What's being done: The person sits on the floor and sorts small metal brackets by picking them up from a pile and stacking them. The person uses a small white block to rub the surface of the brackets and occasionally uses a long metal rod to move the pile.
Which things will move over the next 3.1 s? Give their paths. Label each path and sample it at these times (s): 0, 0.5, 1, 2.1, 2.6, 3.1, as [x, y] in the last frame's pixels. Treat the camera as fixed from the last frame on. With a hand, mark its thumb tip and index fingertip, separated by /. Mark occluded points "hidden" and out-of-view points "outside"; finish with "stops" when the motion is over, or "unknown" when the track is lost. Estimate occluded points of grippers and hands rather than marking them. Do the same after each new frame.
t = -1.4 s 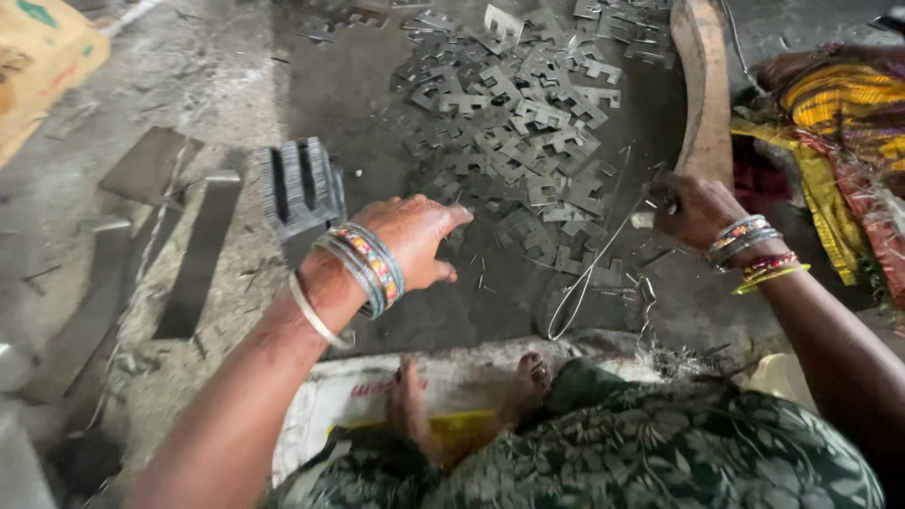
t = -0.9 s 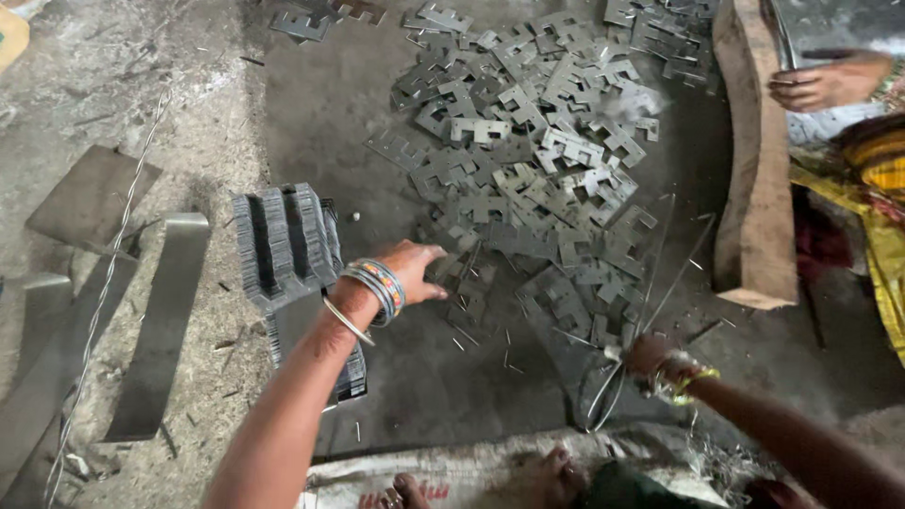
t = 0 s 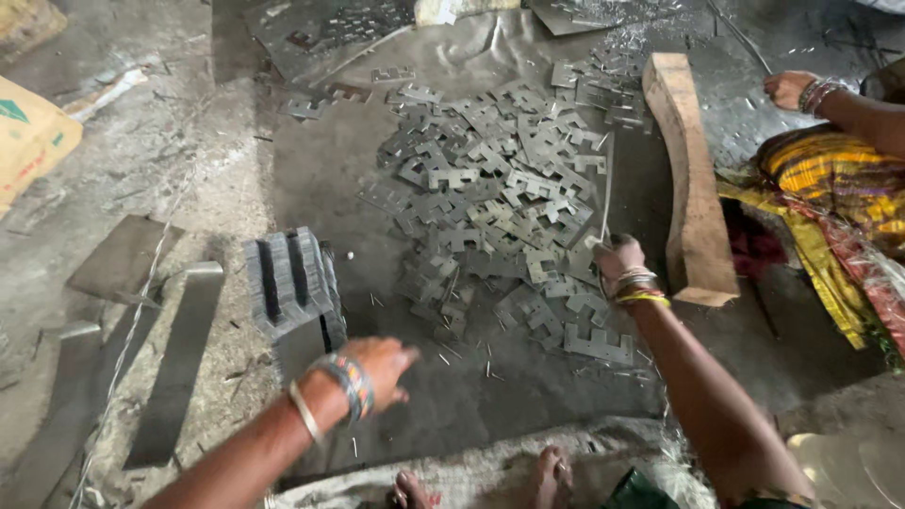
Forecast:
long looped metal rod: [608, 212] [576, 209] [576, 321] [634, 354] [571, 266] [493, 222]
pile of E-shaped metal brackets: [502, 205] [496, 208] [484, 218] [476, 240] [470, 237] [472, 231]
left hand: [400, 405]/[402, 368] [399, 452]/[411, 424] outside/[423, 502] outside outside outside/[417, 505]
right hand: [597, 248]/[609, 247] [561, 249]/[572, 234] [590, 381]/[590, 343] [656, 427]/[662, 385] [601, 334]/[598, 296] [514, 269]/[507, 250]

